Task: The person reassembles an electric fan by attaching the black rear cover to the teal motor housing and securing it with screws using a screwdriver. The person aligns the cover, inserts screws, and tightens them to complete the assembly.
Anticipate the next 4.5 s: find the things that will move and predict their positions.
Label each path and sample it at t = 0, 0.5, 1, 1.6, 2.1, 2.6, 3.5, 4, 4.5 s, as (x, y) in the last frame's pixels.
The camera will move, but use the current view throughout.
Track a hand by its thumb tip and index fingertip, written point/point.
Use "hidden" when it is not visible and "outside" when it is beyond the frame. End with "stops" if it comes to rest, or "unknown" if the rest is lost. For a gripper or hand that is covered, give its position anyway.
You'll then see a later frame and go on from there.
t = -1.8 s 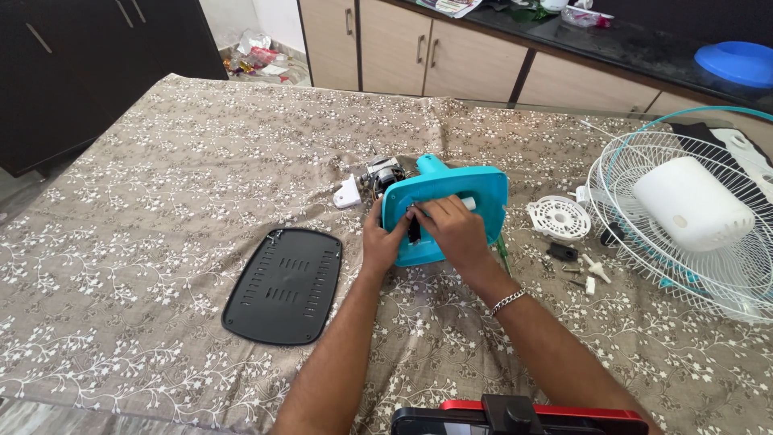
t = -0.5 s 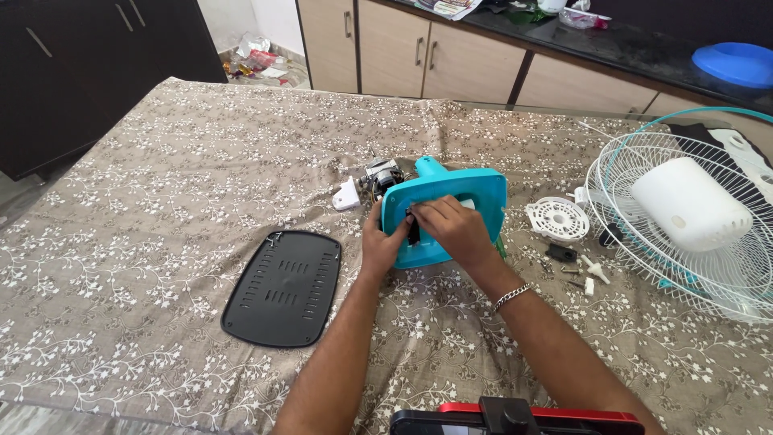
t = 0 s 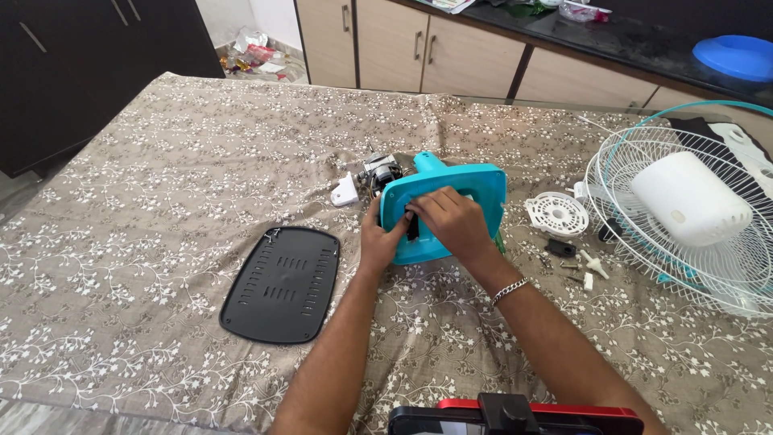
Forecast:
green-handled screwdriver: (500, 244) (500, 244) (500, 244) (500, 244) (500, 244) (514, 222) (442, 220) (433, 232) (427, 236)
left hand: (410, 216)/(396, 196) (411, 217)/(398, 196) (410, 217)/(397, 197) (411, 216)/(397, 197) (409, 214)/(393, 194) (411, 213)/(396, 193) (412, 211)/(378, 182) (411, 210)/(403, 198) (414, 211)/(410, 200)
right hand: (411, 207)/(418, 203) (410, 207)/(424, 206) (412, 210)/(421, 204) (414, 210)/(426, 201) (495, 230)/(512, 228) (514, 236)/(517, 232) (428, 223)/(439, 212) (422, 232)/(428, 223) (421, 239)/(427, 228)

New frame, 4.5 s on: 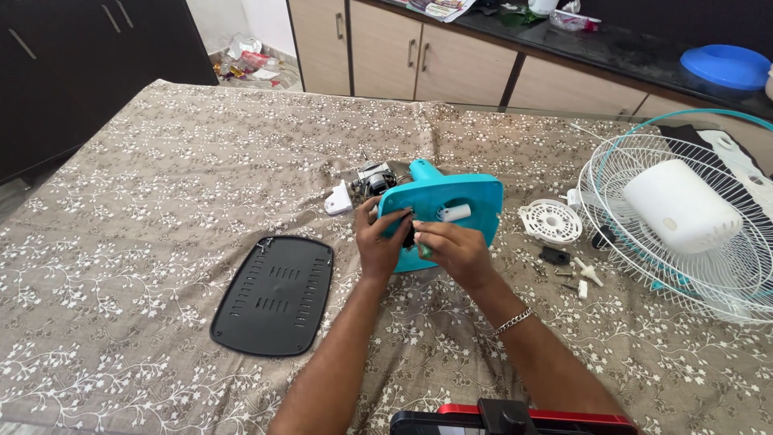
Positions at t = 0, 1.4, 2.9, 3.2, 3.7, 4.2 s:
green-handled screwdriver: (422, 247) (414, 230) (421, 235) stops
right hand: (417, 248)/(422, 237) (416, 254)/(406, 240) (416, 253)/(408, 247) (419, 251)/(413, 245) (420, 252)/(410, 247) (414, 255)/(405, 253)

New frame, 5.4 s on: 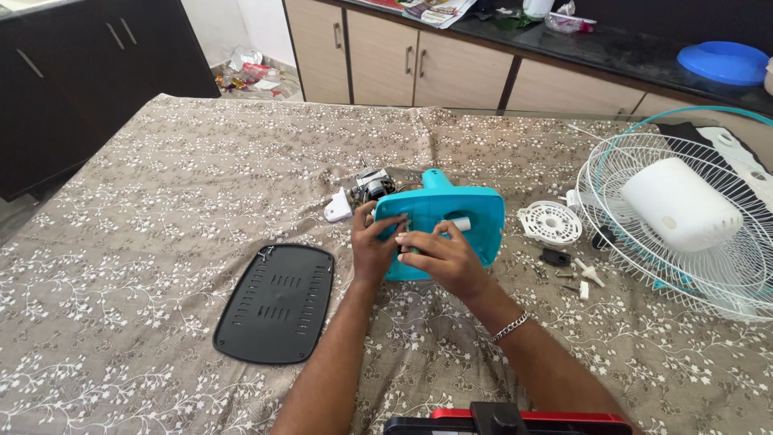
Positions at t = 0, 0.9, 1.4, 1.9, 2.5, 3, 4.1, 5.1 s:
green-handled screwdriver: (411, 244) (430, 248) (409, 284) (406, 291) (418, 282) (416, 289) (444, 251) (439, 254)
left hand: (405, 227)/(402, 215) (350, 204)/(348, 204) (329, 286)/(329, 267) (329, 277)/(330, 263) (327, 275)/(325, 258) (327, 269)/(325, 261) (426, 250)/(425, 239) (410, 264)/(389, 218)
right hand: (410, 260)/(405, 258) (422, 255)/(420, 242) (406, 294)/(404, 278) (404, 301)/(400, 287) (413, 290)/(412, 278) (415, 298)/(411, 285) (438, 250)/(428, 254) (420, 261)/(418, 255)

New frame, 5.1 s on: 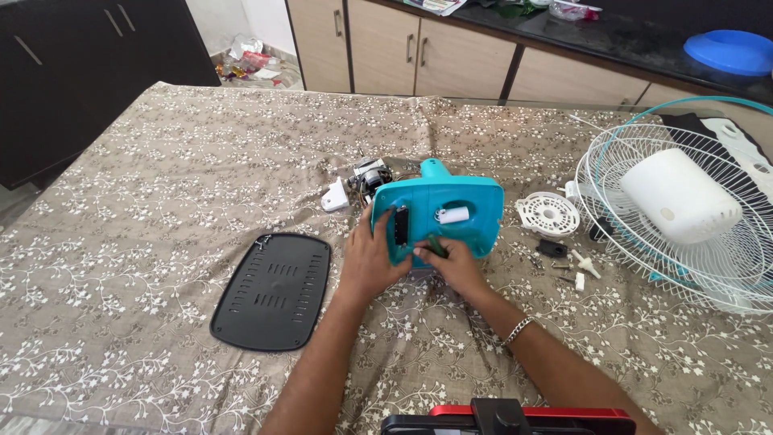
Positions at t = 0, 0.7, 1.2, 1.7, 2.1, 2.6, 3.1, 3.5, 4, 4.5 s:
left hand: (406, 257)/(385, 210) (408, 252)/(394, 224) (408, 253)/(394, 225) (402, 250)/(396, 225) (404, 251)/(399, 229) (402, 249)/(394, 227) (403, 237)/(372, 217) (404, 215)/(402, 220) (406, 232)/(405, 220) (404, 233)/(400, 218)

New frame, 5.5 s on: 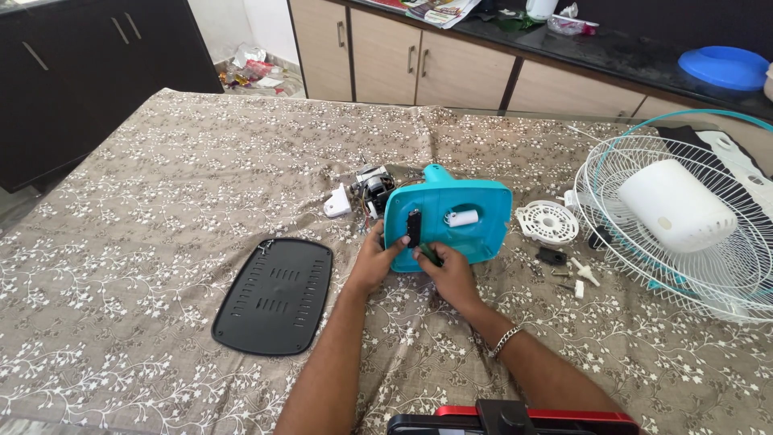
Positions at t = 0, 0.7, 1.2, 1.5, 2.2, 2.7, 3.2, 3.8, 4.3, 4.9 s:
teal fan base housing: (447, 222) (441, 211) (441, 207) (442, 206) (446, 209) stops
right hand: (418, 257)/(416, 257) (418, 247)/(419, 239) (418, 256)/(415, 240) (419, 254)/(418, 239) (428, 262)/(419, 243) (420, 250)/(427, 241) (427, 258)/(419, 245) stops

